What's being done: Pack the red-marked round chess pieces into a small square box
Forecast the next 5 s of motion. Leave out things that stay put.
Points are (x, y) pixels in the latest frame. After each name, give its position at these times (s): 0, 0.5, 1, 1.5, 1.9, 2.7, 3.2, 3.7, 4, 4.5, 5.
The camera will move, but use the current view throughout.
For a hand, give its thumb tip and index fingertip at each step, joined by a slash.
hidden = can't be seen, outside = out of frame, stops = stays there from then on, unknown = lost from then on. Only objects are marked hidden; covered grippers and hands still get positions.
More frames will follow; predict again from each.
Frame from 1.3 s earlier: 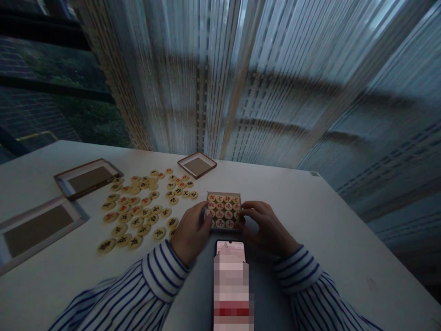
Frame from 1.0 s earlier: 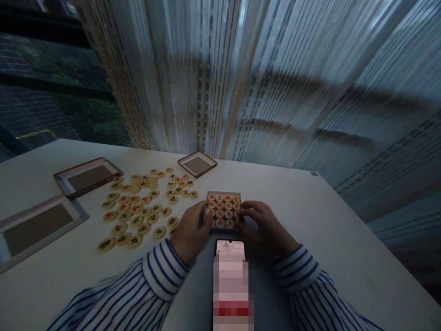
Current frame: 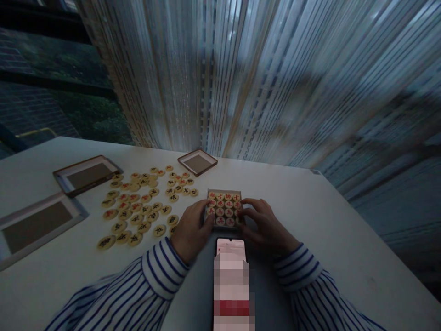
left hand: (211, 214)/(211, 202) (212, 215)/(212, 202) (212, 215)/(212, 202) (211, 215)/(211, 201) (211, 214)/(211, 202) (211, 225)/(214, 200) (214, 227)/(215, 199) (212, 225)/(214, 209) (204, 235)/(207, 234) (182, 257)/(186, 256) (158, 236)/(161, 232)
right hand: (242, 225)/(239, 217) (240, 224)/(238, 216) (241, 225)/(238, 218) (241, 225)/(238, 216) (241, 228)/(240, 209) (241, 230)/(240, 207) (240, 226)/(241, 206) (245, 215)/(244, 207) (243, 215)/(240, 209) (226, 233)/(224, 237) (207, 242)/(203, 240)

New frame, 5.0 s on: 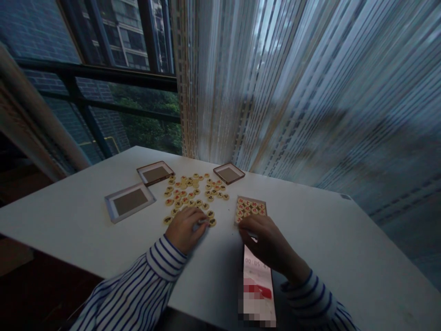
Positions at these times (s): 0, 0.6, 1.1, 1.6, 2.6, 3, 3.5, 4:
round wooden chess piece: hidden hidden hidden (204, 217) (221, 220) (244, 206) (255, 212) (256, 216)
left hand: (206, 221)/(207, 220) (200, 223)/(203, 210) (200, 222)/(203, 212) (205, 220)/(206, 209) (229, 225)/(225, 215) (252, 212)/(248, 203) (255, 214)/(253, 206) (258, 218)/(256, 212)
right hand: (242, 231)/(239, 230) (244, 230)/(238, 228) (243, 232)/(237, 229) (243, 231)/(238, 229) (252, 227)/(248, 224) (263, 221)/(258, 218) (268, 220)/(265, 215) (260, 223)/(259, 213)

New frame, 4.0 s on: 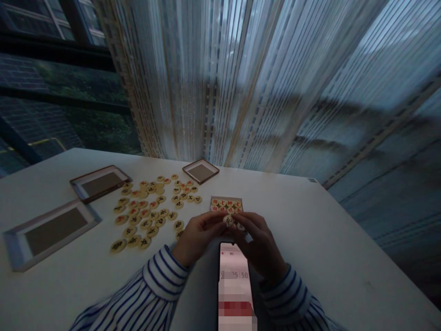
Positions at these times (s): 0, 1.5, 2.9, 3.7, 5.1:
left hand: (229, 225)/(228, 216) (212, 213)/(214, 212) stops

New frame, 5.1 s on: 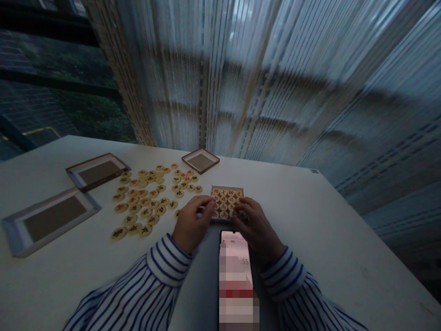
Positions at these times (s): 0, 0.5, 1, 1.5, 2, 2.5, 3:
left hand: (214, 202)/(216, 202) (213, 210)/(213, 209) (206, 219)/(208, 216) (187, 248)/(190, 252) (153, 249)/(155, 245) (142, 236)/(140, 225) (146, 233)/(143, 223)
right hand: (235, 217)/(234, 210) (251, 204)/(249, 207) (251, 202)/(248, 203) (238, 211)/(235, 214) (216, 225)/(215, 227) (191, 239)/(185, 237) (196, 240)/(191, 238)

